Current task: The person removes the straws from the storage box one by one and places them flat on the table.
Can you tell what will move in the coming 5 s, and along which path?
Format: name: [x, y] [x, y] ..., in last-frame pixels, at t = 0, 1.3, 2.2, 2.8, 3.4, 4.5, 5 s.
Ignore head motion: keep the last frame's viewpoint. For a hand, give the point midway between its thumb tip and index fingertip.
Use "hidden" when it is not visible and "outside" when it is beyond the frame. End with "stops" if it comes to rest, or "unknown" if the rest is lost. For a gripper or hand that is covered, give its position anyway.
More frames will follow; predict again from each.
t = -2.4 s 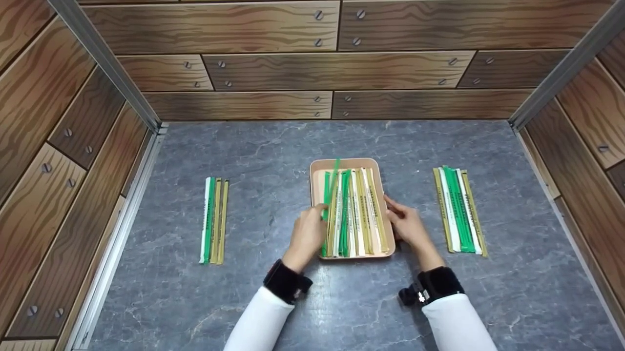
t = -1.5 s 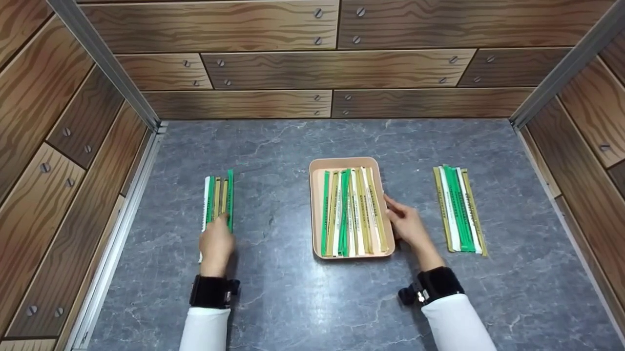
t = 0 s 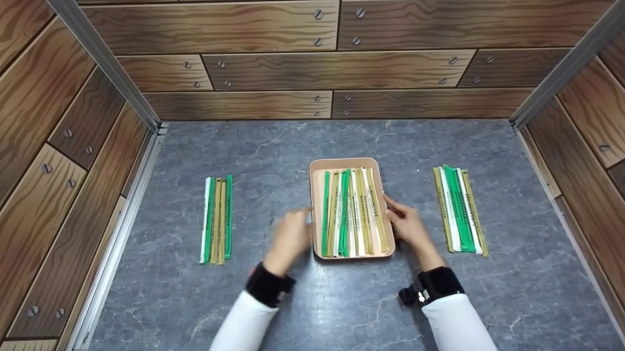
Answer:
gold wrapped straw: [333, 214] [334, 205] [311, 194] [247, 204] [226, 210] [227, 217] [227, 217]
left hand: [320, 219] [341, 224] [316, 210] [257, 215] [238, 226] [308, 213] [343, 217]

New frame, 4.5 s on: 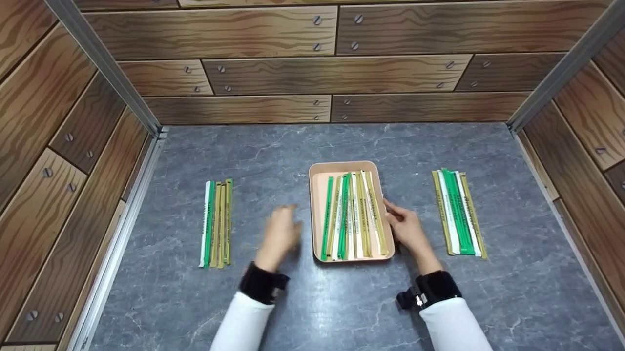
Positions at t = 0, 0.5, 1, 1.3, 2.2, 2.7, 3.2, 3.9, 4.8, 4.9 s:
green wrapped straw: [327, 218] [327, 218] [328, 213] [327, 213] [281, 195] [223, 210] [201, 218] stops
left hand: [307, 217] [343, 220] [340, 223] [340, 222] [292, 206] [233, 217] [211, 226] [252, 214] [345, 223] [345, 224]

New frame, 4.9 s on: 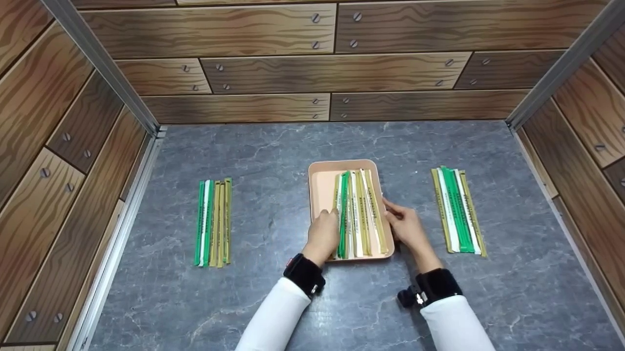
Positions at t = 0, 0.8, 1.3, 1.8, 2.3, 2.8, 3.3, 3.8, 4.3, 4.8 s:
gold wrapped straw: [334, 210] [335, 209] [314, 196] [240, 203] [210, 218] stops
left hand: [344, 223] [343, 217] [321, 212] [250, 215] [220, 225] [233, 223] [320, 223] [350, 224] [345, 226] [350, 225]

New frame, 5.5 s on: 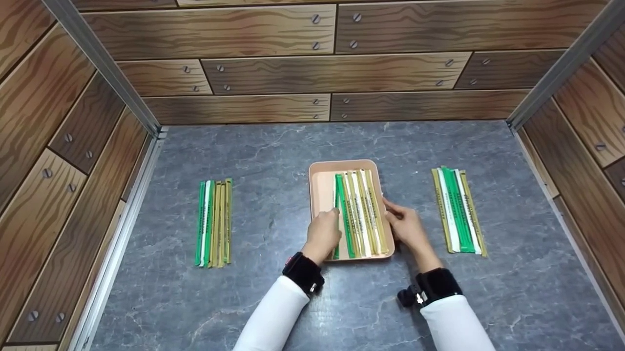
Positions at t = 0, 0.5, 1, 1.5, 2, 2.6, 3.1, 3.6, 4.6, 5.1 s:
white wrapped straw: [334, 209] [326, 201] [279, 201] [223, 211] [220, 214] stops
green wrapped straw: [337, 216] [337, 216] [337, 216] [337, 216] [337, 216] [337, 216] [337, 216] [337, 216] [329, 215] [325, 208]
left hand: [346, 226] [339, 213] [290, 211] [238, 220] [230, 224] [241, 223] [307, 216] [345, 223] [339, 225] [332, 215]
right hand: [390, 209] [390, 209] [391, 209] [391, 208] [391, 209] [391, 209] [391, 208] [388, 206] [384, 196] [384, 197]

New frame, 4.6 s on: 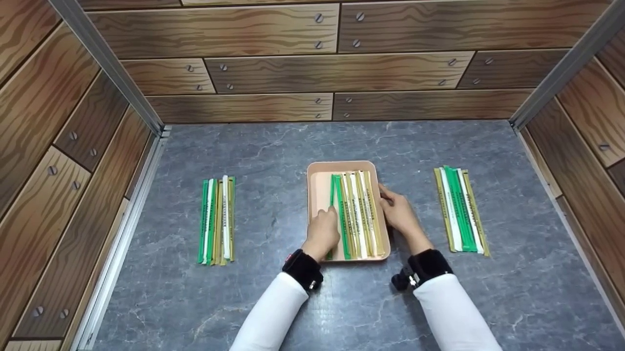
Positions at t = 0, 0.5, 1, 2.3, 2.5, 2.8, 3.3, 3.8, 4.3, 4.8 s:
green wrapped straw: [331, 214] [327, 206] [275, 202] [223, 213] [229, 217] stops
left hand: [341, 224] [334, 214] [285, 210] [235, 223] [237, 220] [267, 212] [311, 205] [319, 205] stops
right hand: [386, 195] [386, 196] [387, 195] [386, 196] [387, 196] [386, 196] [387, 196] [386, 196] [377, 200] [368, 228]

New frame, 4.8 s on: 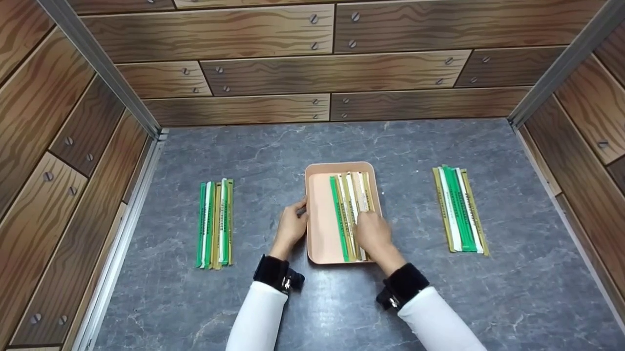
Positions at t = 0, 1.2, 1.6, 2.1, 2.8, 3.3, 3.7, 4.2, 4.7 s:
white wrapped straw: [363, 211] [388, 201] [427, 204] [436, 208] stops
gold wrapped straw: hidden [360, 216] [360, 216] [360, 216] [360, 216] [360, 216] [358, 215] [356, 214] [373, 203]
right hand: [367, 229] [398, 209] [435, 211] [440, 215] [371, 219] [367, 227] [368, 227] [366, 224] [387, 208]

